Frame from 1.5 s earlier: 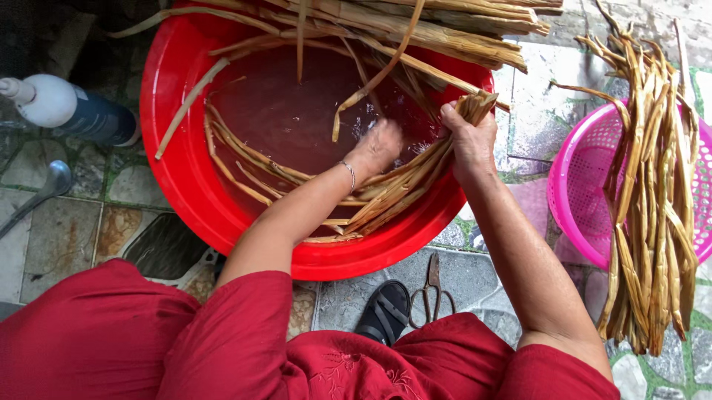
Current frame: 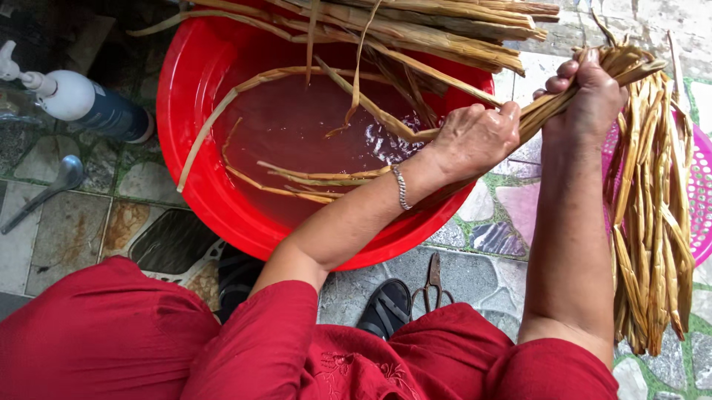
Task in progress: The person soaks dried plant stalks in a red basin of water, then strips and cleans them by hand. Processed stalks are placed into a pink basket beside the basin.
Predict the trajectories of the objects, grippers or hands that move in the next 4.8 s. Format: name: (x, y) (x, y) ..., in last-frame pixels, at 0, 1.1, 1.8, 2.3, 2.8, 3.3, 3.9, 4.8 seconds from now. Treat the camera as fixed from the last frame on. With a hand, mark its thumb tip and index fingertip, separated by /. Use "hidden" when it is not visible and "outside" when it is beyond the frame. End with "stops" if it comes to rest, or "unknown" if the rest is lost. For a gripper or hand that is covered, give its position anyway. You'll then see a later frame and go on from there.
small bunch of wet plant stalks: (489, 131) (468, 143) (473, 149) (348, 212) (356, 209) (376, 180) (399, 164) (416, 164)
left hand: (509, 119)/(502, 116) (411, 181)/(406, 194) (325, 172)/(325, 178) (340, 122)/(345, 130) (344, 158)/(346, 153) (361, 131)/(367, 136) (430, 98)/(431, 117) (459, 90)/(452, 112)
right hand: (587, 61)/(586, 58) (604, 77)/(605, 76) (599, 74)/(601, 73) (369, 156)/(375, 154) (380, 162)/(383, 155) (417, 106)/(420, 98) (444, 76)/(440, 82) (464, 64)/(466, 69)

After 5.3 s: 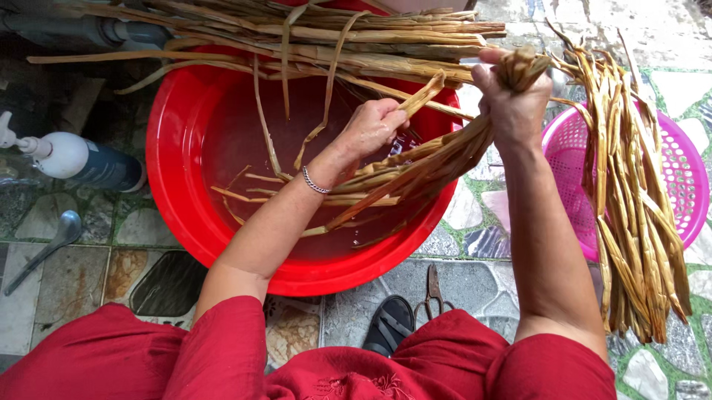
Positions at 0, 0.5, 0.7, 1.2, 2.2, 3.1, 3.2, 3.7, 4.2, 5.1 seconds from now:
small bunch of wet plant stalks: (423, 167) (390, 172) (386, 169) (386, 172) (368, 179) (365, 185) (365, 185) (392, 180) (369, 191) (353, 198)
left hand: (406, 113)/(403, 126) (373, 131)/(376, 98) (358, 119)/(360, 97) (360, 112)/(358, 121) (352, 121)/(346, 111) (375, 146)/(380, 127) (374, 144)/(377, 135) (355, 148)/(353, 138) (342, 144)/(354, 112) (324, 121)/(327, 115)
right hand: (471, 70)/(478, 58) (422, 113)/(418, 97) (427, 126)/(422, 111) (418, 116)/(418, 106) (390, 131)/(393, 123) (384, 143)/(386, 133) (381, 146)/(384, 136) (426, 107)/(428, 111) (379, 143)/(372, 120) (380, 142)/(380, 135)

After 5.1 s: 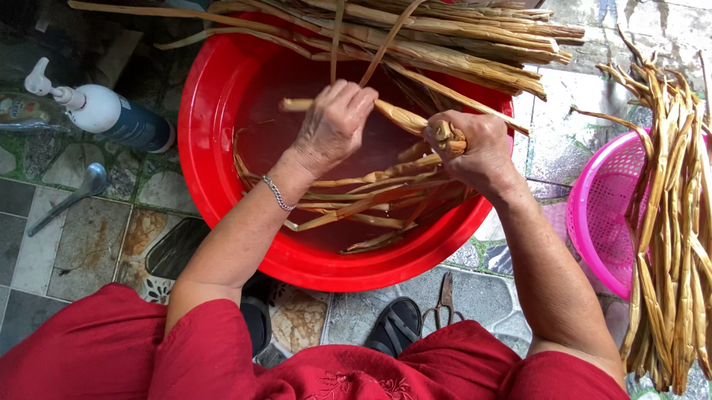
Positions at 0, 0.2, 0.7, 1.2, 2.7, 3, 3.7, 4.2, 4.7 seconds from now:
small bunch of wet plant stalks: (389, 189) (392, 183) (391, 176) (399, 178) (394, 215) (406, 197) (484, 152) (511, 145) (558, 131)
left hand: (371, 102)/(374, 96) (390, 142)/(389, 154) (388, 132)/(386, 132) (412, 146)/(421, 117) (399, 118)/(402, 126) (435, 129)/(429, 137) (462, 165)/(452, 169) (440, 200)/(423, 201) (439, 173)/(440, 87)
right hand: (428, 133)/(429, 126) (436, 126)/(435, 115) (429, 143)/(430, 126) (426, 142)/(427, 128) (424, 133)/(429, 122) (451, 102)/(445, 102) (623, 49)/(602, 68) (670, 63)/(653, 76) outside

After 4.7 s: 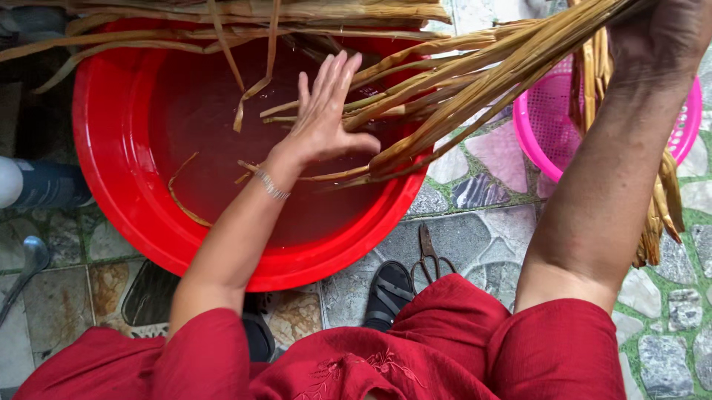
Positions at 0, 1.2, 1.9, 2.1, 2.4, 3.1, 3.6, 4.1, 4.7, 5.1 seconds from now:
small bunch of wet plant stalks: (489, 72) (707, 159) (642, 176) (617, 170) (605, 119) stops
large bundle of dried plant stalks: (261, 16) (261, 16) (261, 16) (261, 16) (261, 16) (278, 55) (279, 92) (303, 124) (274, 119) (230, 87)
left hand: (377, 148)/(352, 58) (497, 95)/(505, 87) (445, 165)/(457, 152) (405, 164)/(417, 153) (324, 155)/(336, 138) (237, 89)/(251, 21) (284, 114)/(275, 97) (289, 167)/(295, 136) (244, 149)/(245, 145) (185, 76)/(189, 73)
right hand: outside outside (682, 257)/(695, 258) (642, 264)/(667, 263) (692, 291)/outside (348, 194)/(353, 186) (372, 88)/(370, 109) (345, 110)/(372, 103) (344, 96)/(345, 130) (385, 74)/(387, 75)

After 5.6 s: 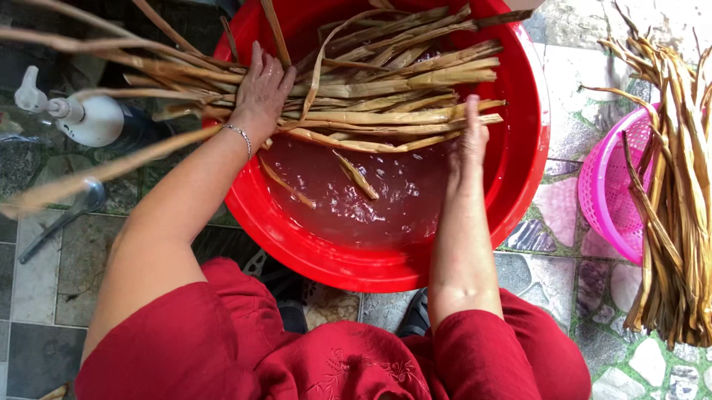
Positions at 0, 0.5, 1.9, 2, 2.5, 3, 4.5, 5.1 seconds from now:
large bundle of dried plant stalks: (323, 98) (327, 105) (323, 120) stops
single long tan plant stalk: hidden hidden (333, 75) (331, 110) (336, 86) (336, 132) (336, 101) (335, 92)
left hand: (272, 104)/(293, 63) (361, 101)/(366, 86) (359, 84)/(354, 95) (366, 115)/(358, 126) (380, 101)/(373, 101) (402, 137)/(406, 112) (364, 114)/(368, 101) (367, 100)/(357, 108)
right hand: (470, 99)/(460, 115) (459, 109)/(468, 120) (418, 119)/(416, 124) (422, 115)/(422, 112) (410, 119)/(411, 124) (411, 122)/(410, 127) (416, 128)/(428, 86) (435, 110)/(428, 110)

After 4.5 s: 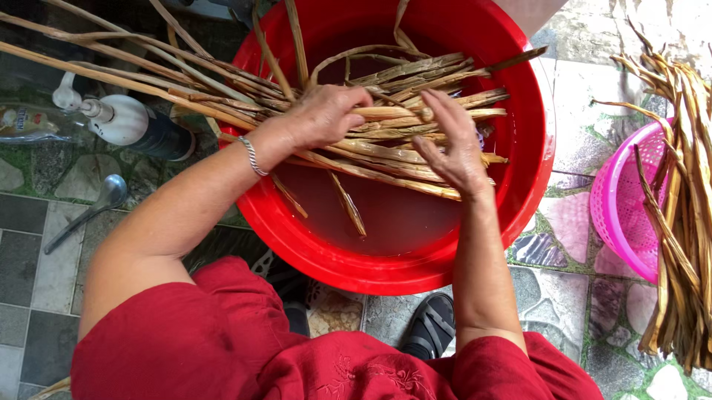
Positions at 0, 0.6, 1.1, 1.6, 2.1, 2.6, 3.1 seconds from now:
single long tan plant stalk: (339, 111) (339, 103) (346, 81) (351, 131) (358, 143) (337, 103) (343, 66)
left hand: (365, 123)/(369, 112) (368, 111)/(359, 118) (381, 95)/(378, 85) (399, 137)/(403, 113) (409, 141)/(413, 132) (365, 120)/(364, 105) (355, 89)/(375, 76)
right hand: (414, 136)/(425, 97) (432, 121)/(425, 120) (419, 114)/(418, 110) (418, 121)/(418, 124) (418, 127)/(413, 125) (443, 113)/(442, 114) (399, 125)/(387, 106)

